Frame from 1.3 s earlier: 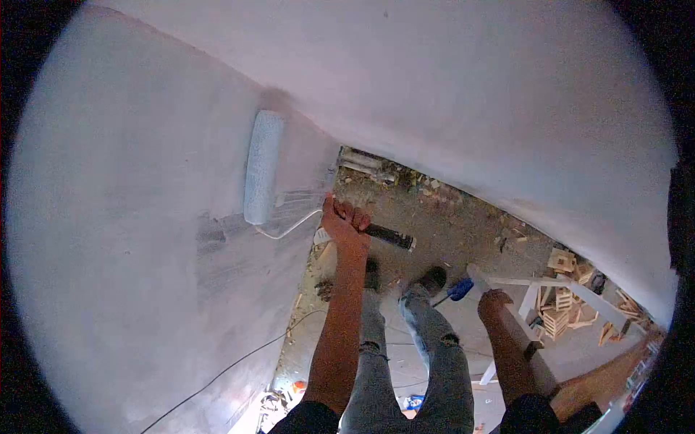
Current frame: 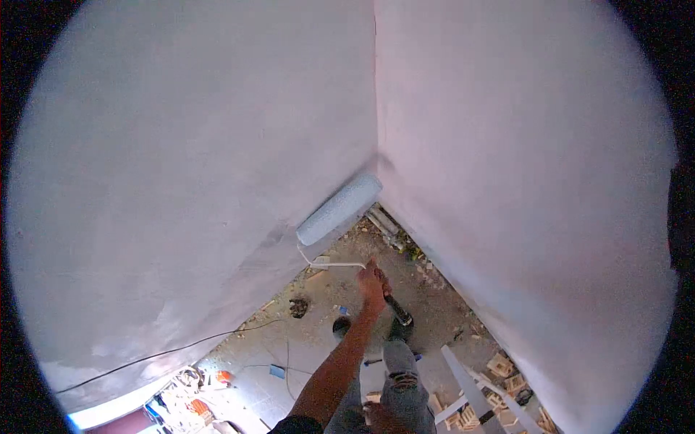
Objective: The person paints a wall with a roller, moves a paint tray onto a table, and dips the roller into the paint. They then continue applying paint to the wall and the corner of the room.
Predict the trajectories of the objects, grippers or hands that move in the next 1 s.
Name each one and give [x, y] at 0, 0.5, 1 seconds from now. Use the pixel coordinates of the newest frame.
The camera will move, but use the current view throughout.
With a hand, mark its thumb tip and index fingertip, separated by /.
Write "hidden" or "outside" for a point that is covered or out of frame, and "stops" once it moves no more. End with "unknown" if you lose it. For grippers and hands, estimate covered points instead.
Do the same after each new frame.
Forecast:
right hand: [403, 345]/[405, 341] [410, 321]/[411, 321] [385, 281]/[385, 283]

